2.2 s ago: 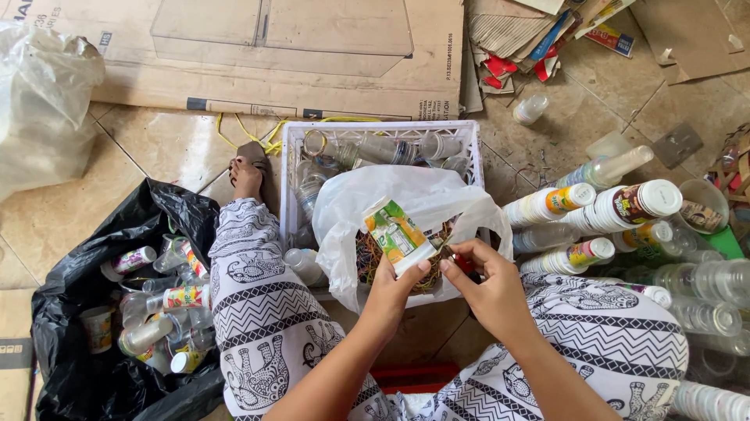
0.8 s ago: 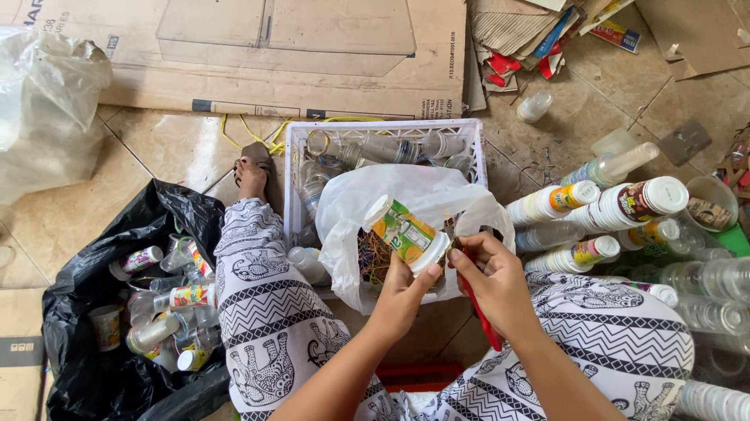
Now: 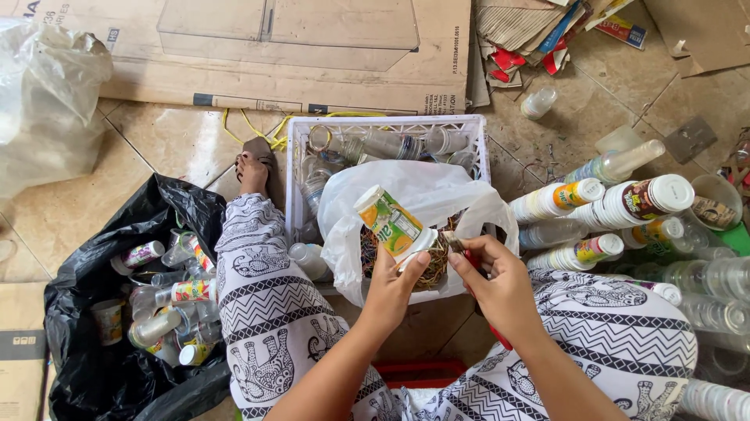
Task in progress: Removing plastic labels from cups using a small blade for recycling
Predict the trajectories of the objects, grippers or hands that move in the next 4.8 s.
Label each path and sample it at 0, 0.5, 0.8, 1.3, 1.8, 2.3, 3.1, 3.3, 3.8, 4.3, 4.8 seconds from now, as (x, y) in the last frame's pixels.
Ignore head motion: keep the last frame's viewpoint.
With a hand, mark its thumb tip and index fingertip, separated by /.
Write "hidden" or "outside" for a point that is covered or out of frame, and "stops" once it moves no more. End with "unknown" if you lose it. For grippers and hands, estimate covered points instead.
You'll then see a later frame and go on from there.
red-handled utility knife: (480, 287) (482, 294) (480, 288) (477, 291) (485, 300) (484, 299) (482, 302) (473, 314) (496, 280) (503, 268) (482, 263)
green and orange labelled plastic cup: (395, 225) (415, 253) (398, 242) (389, 241) (412, 229) (419, 232) (409, 231) (381, 218) (432, 230) (424, 221) (294, 201)
left hand: (427, 259)/(410, 230) (445, 277)/(404, 220) (436, 268)/(385, 213) (435, 273)/(380, 218) (452, 304)/(436, 264) (444, 285)/(434, 237) (447, 266)/(396, 210) (430, 249)/(383, 206) (468, 276)/(430, 212) (462, 256)/(418, 202) (355, 216)/(294, 188)
right hand: (454, 257)/(456, 248) (451, 257)/(452, 257) (450, 263)/(450, 268) (445, 282)/(447, 286) (464, 273)/(466, 279) (471, 280)/(472, 282) (459, 288)/(461, 291) (441, 296)/(444, 302) (473, 246)/(467, 239) (476, 249)/(474, 256) (458, 264)/(468, 275)

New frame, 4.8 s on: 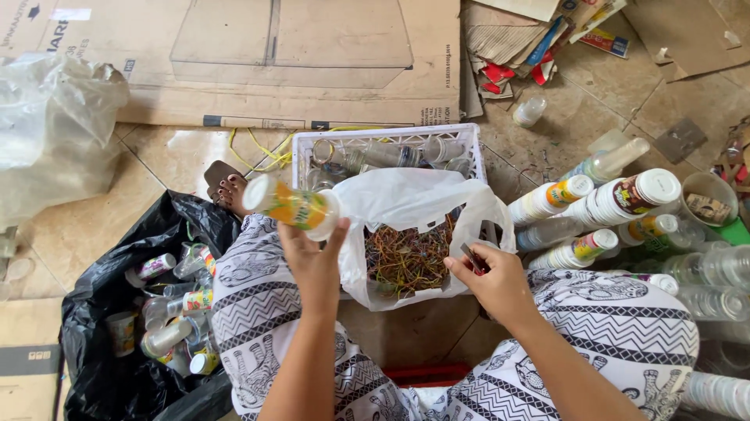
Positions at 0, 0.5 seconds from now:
green and orange labelled plastic cup: (293, 207) (262, 238)
left hand: (351, 220)/(293, 195) (300, 253)/(256, 237)

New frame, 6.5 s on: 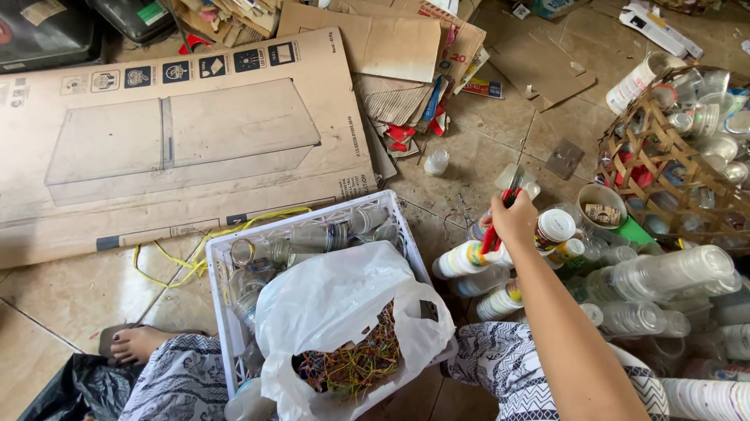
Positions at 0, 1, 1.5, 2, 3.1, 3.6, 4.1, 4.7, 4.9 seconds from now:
red-handled utility knife: (502, 213) (484, 207) (476, 213) (384, 245) (320, 362) (397, 356) (490, 391) (477, 393) (475, 395)
yellow labelled plastic cup: hidden hidden hidden hidden outside outside (410, 386) (405, 372) (398, 367)
left hand: (87, 408)/(85, 384) (148, 331)/(135, 325) (191, 279)/(178, 274) outside outside outside (363, 370)/(393, 355) (403, 394)/(407, 351) (399, 408)/(405, 349)
right hand: (483, 203)/(493, 208) (478, 219)/(489, 225) (465, 203)/(476, 213) (371, 264)/(397, 265) (309, 379)/(324, 371) (381, 360)/(378, 356) (458, 384)/(451, 372) (449, 392)/(440, 382) (448, 393)/(442, 371)

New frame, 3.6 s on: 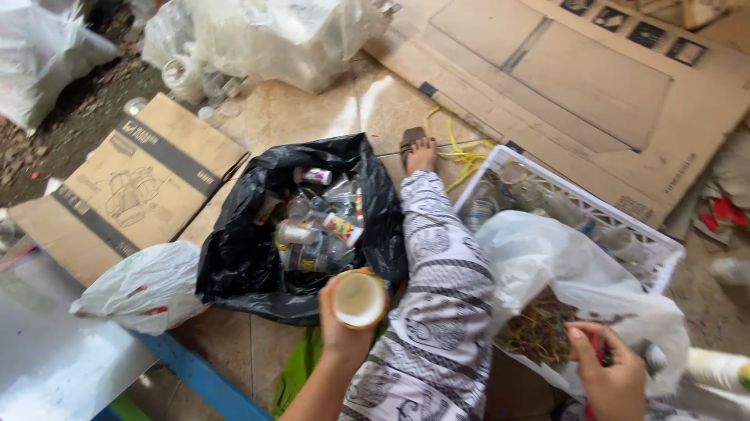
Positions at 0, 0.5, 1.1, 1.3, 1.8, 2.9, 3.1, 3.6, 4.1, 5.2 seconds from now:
red-handled utility knife: (595, 349) outside outside outside outside outside outside outside outside outside
yellow labelled plastic cup: (357, 299) (612, 376) (620, 364) (624, 354) (604, 339) (587, 361) (585, 362) (584, 339) (562, 336) (555, 330)
left hand: (332, 285)/(352, 273) (589, 325)/(611, 344) (617, 374)/(627, 354) (610, 378)/(633, 350) (576, 338)/(620, 330) (613, 398)/(577, 322) (607, 396)/(579, 321) (590, 360)/(568, 299) (577, 344)/(553, 304) (565, 335)/(547, 297)
right hand: (578, 336)/(573, 332) outside/(675, 410) (671, 418)/(668, 403) (663, 418)/(670, 399) (643, 418)/(628, 409) (644, 409)/(652, 385) (644, 409)/(653, 385) (627, 409)/(639, 387) (605, 403)/(652, 391) (600, 410)/(628, 395)

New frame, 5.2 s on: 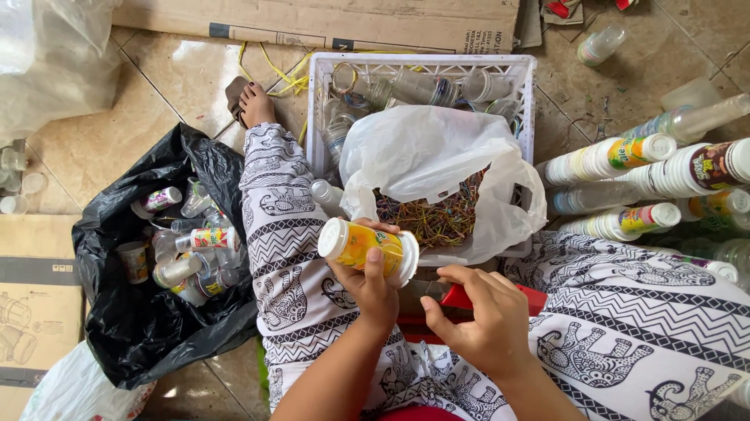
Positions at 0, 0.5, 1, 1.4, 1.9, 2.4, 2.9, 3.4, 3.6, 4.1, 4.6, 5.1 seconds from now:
red-handled utility knife: (480, 296) (480, 295) (486, 283) (468, 293) (459, 270) (470, 273) (508, 272) (551, 256) (544, 257) (535, 265) (537, 262) (529, 261)
yellow labelled plastic cup: (368, 249) (372, 244) (353, 240) (356, 243) (407, 253) (416, 257) (447, 236) (497, 217) (490, 223) (474, 234) stops
stack of clear plastic cups: (327, 196) (327, 196) (327, 196) (327, 196) (327, 196) (327, 196) (327, 196) (338, 189) (345, 190) (327, 222) (336, 237) (341, 237)
left hand: (379, 249)/(349, 222) (375, 243)/(355, 216) (353, 238)/(338, 216) (359, 237)/(338, 212) (392, 234)/(417, 231) (403, 235)/(427, 239) (337, 223)/(342, 214) (337, 135)/(318, 139) (348, 154)/(330, 161) (340, 235)/(317, 201) (347, 251)/(337, 231) (353, 247)/(344, 231)
right hand: (427, 300)/(443, 273) (425, 293)/(437, 274) (441, 282)/(449, 261) (422, 297)/(436, 280) (463, 265)/(450, 274) (445, 279)/(444, 258) (478, 263)/(487, 252) (524, 248)/(535, 243) (519, 252)/(530, 245) (505, 263)/(513, 256) (508, 257)/(515, 250) (503, 257)/(512, 249)

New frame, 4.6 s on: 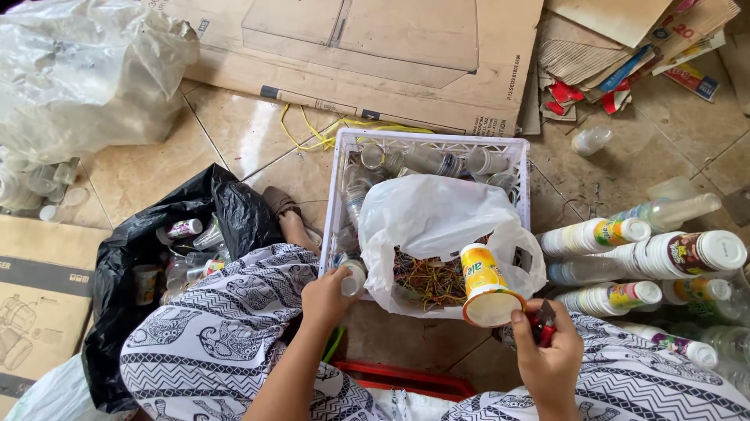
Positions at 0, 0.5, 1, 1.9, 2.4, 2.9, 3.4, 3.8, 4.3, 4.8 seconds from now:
red-handled utility knife: (544, 325) (535, 324) (525, 320) (511, 327) (484, 340) (481, 335) (489, 338) (488, 336) (496, 341) (496, 343)
yellow labelled plastic cup: (486, 285) (483, 287) (477, 296) (470, 291) (444, 294) (438, 297) (443, 297) (445, 295) (450, 298) (451, 301)
left hand: (356, 293)/(348, 272) (362, 289)/(354, 273) (358, 298)/(333, 255) (446, 343)/(458, 255) (431, 317)/(446, 265) (423, 315)/(437, 266) (421, 314)/(444, 264) (430, 315)/(450, 272) (428, 314)/(447, 263) (433, 318)/(455, 270)
right hand: (515, 317)/(523, 311) (511, 316)/(519, 309) (498, 315)/(504, 308) (488, 313)/(497, 305) (468, 317)/(472, 313) (463, 323)/(463, 307) (472, 322)/(476, 310) (469, 320)/(481, 320) (476, 327)/(479, 312) (476, 327)/(480, 307)

